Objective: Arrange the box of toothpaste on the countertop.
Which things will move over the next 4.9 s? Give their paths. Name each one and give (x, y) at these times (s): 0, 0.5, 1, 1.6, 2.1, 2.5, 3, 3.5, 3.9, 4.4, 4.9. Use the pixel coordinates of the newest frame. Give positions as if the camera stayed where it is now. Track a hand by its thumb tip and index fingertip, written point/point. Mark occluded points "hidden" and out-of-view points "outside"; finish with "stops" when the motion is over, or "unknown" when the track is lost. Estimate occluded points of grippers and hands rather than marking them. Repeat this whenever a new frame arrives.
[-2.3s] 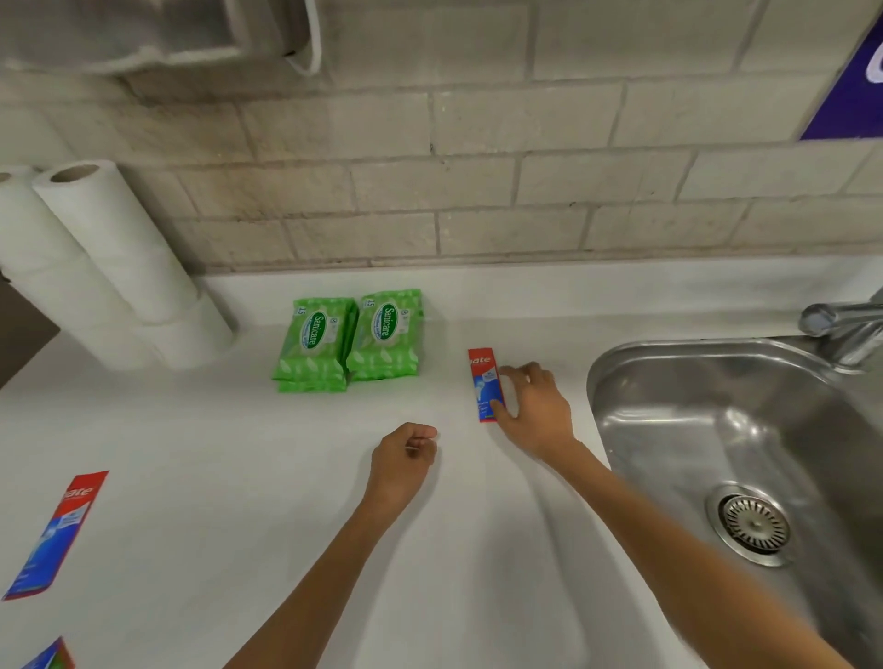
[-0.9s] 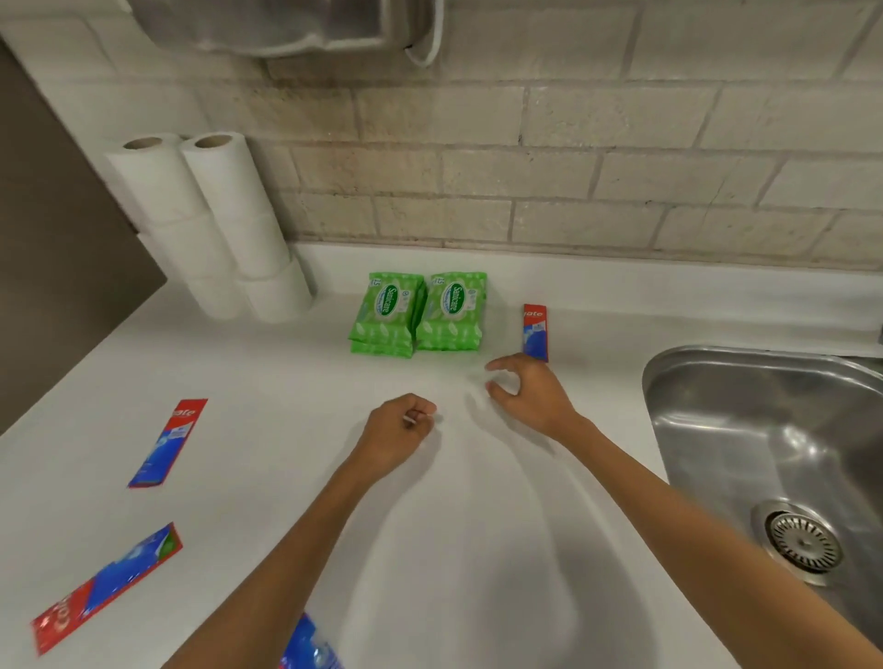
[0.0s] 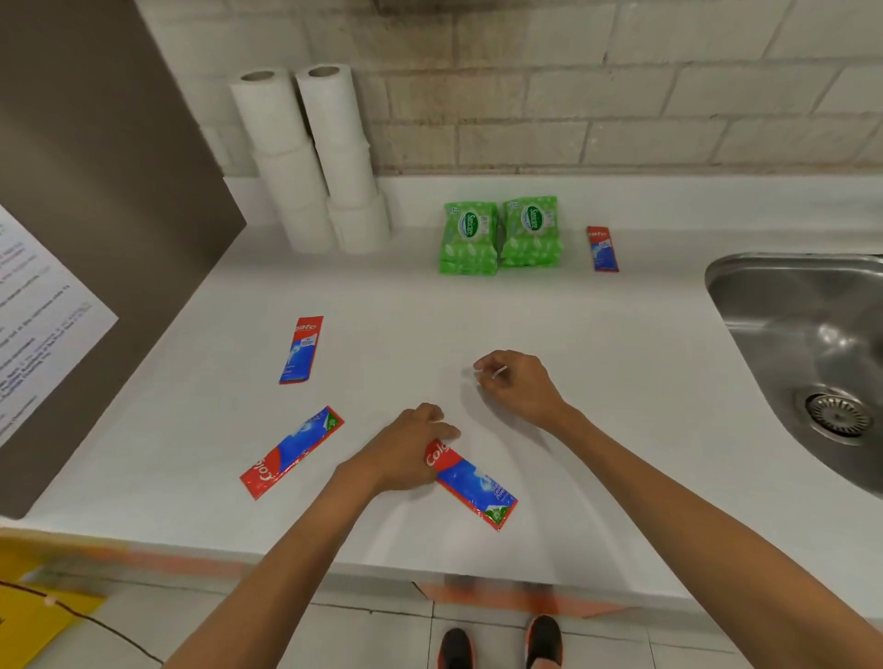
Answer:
red and blue toothpaste sachet: (469, 483) (472, 467) (469, 458) (480, 398) (611, 329) (653, 287) (645, 289) (629, 259) (625, 254) stops
left hand: (448, 466)/(463, 420) (447, 463)/(452, 414) (444, 463)/(438, 416) (455, 363)/(453, 359) (554, 311)/(553, 302) (593, 296)/(607, 288) (599, 299)/(608, 294) (588, 294)/(602, 285) (582, 297)/(593, 291) (577, 298)/(586, 293) (530, 291)/(536, 286)
right hand: (484, 378)/(477, 370) (477, 395)/(470, 386) (475, 396)/(467, 390) (491, 401)/(493, 396) (615, 328)/(623, 329) (659, 286)/(663, 288) (652, 301)/(642, 274) (630, 268)/(625, 249) (626, 262)/(620, 244) (625, 260)/(620, 242) (574, 269)/(570, 261)

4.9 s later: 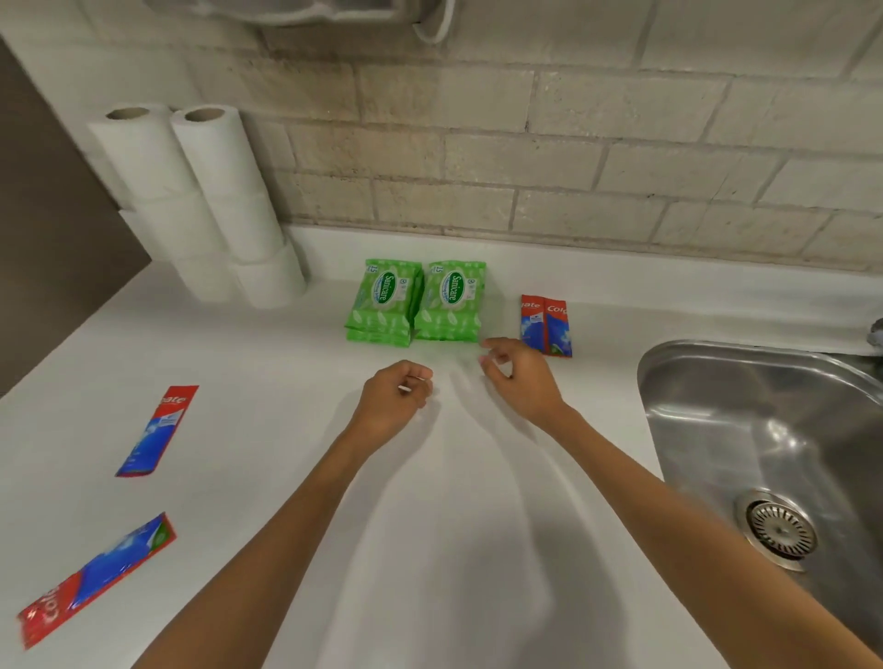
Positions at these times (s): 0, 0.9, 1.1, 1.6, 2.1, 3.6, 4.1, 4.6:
red and blue toothpaste sachet: (157, 432) (159, 426) (164, 423) (185, 419) (279, 410) (582, 340) (581, 333) (578, 329)
left hand: (422, 384)/(431, 377) (164, 433)/(123, 432) (168, 430)/(137, 428) (190, 432)/(150, 419) (266, 402)/(260, 402) (493, 381)/(502, 380) (503, 382)/(512, 379) (500, 383)/(510, 381)
right hand: (480, 358)/(481, 345) (212, 435)/(223, 427) (220, 434)/(229, 429) (240, 428)/(245, 427) (295, 410)/(312, 400) (594, 333)/(605, 326) (580, 348)/(579, 326) (576, 346)/(577, 322)

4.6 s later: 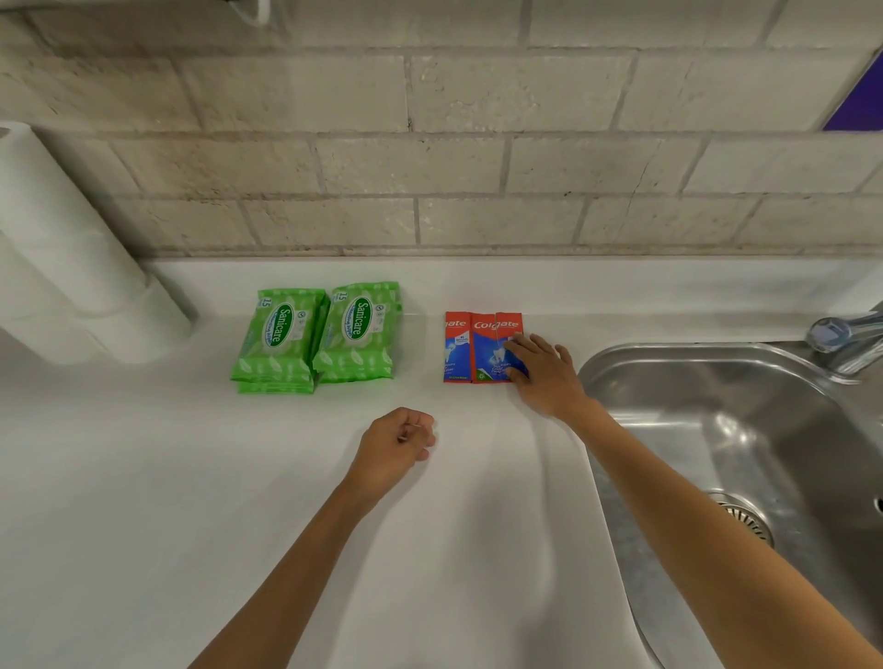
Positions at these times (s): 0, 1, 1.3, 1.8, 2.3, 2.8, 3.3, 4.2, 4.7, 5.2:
red and blue toothpaste sachet: outside outside outside outside outside (116, 592) (485, 412) (550, 363) (546, 357) (544, 346)
left hand: (421, 427)/(433, 423) (93, 554)/(108, 533) outside outside outside/(22, 633) (185, 522)/(197, 484) (401, 461)/(406, 432) (475, 424)/(475, 399) stops
right hand: (509, 366)/(509, 338) (154, 537)/(136, 531) (8, 640)/outside outside outside/(40, 629) (266, 534)/(279, 517) (496, 415)/(503, 408) (556, 372)/(563, 382) (536, 379)/(537, 351) (536, 369)/(535, 343)

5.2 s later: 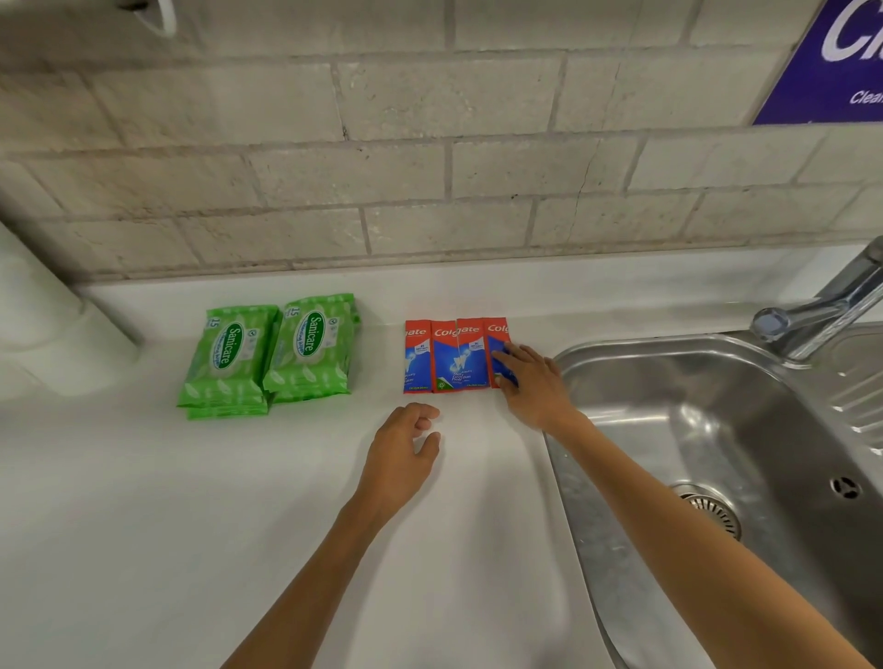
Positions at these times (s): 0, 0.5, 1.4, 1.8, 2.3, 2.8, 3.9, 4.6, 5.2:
red and blue toothpaste sachet: (418, 356) (418, 353) (393, 354) stops
red and blue toothpaste sachet: (446, 356) (444, 352) (420, 353) stops
red and blue toothpaste sachet: (472, 353) (470, 350) (448, 353) stops
red and blue toothpaste sachet: (499, 352) (498, 350) (477, 353) stops
left hand: (433, 429)/(435, 406) (446, 396)/(439, 377) (427, 378)/(421, 343) (421, 379)/(422, 341) (434, 379)/(434, 380) (441, 384)/(437, 373) (410, 376)/(401, 340) (406, 393)/(408, 356) (161, 363)/(155, 349)
right hand: (498, 374)/(496, 348) (473, 375)/(474, 338) (441, 376)/(449, 342) (438, 371)/(449, 341) (457, 376)/(465, 338) (452, 371)/(466, 339) (435, 375)/(427, 380) (426, 374)/(424, 349) (314, 337)/(355, 327)

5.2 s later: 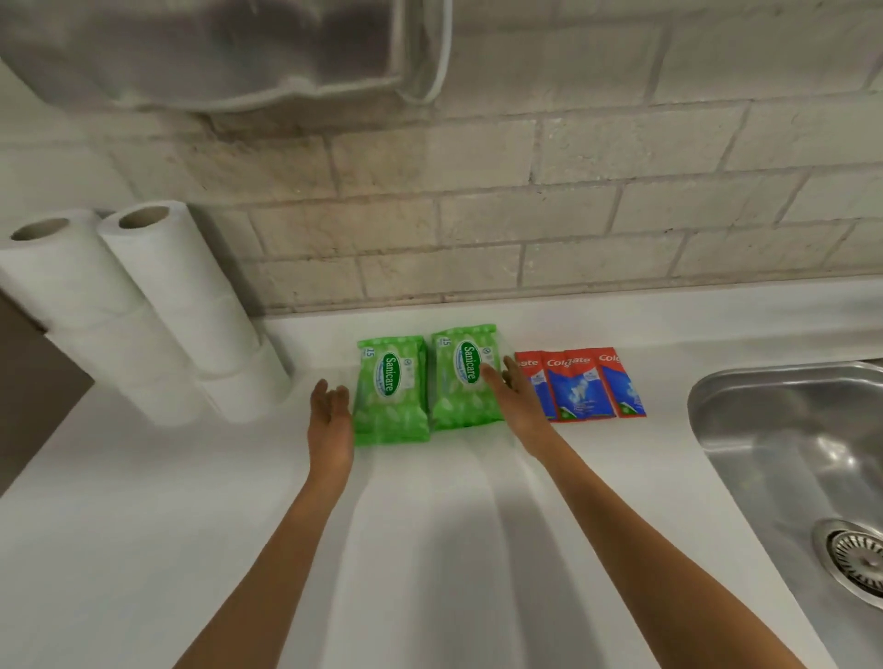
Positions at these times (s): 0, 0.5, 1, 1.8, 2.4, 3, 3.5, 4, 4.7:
green wet wipes packs: (392, 389) (385, 389) (360, 390) stops
green wet wipes packs: (466, 377) (449, 376) (424, 377) stops
left hand: (342, 389)/(326, 376) (354, 392)/(348, 383) (336, 399)/(328, 387) (352, 412)/(327, 384) (373, 430)/(340, 373) (327, 445)/(300, 395) (167, 455)/(173, 440) (65, 395)/(81, 383) (100, 363)/(123, 355)
right hand: (478, 365)/(501, 356) (454, 381)/(461, 360) (421, 379)/(438, 362) (410, 411)/(449, 371) (410, 416)/(445, 371) (401, 416)/(411, 395) (280, 399)/(288, 381) (231, 344)/(264, 328) (172, 345)/(242, 326)

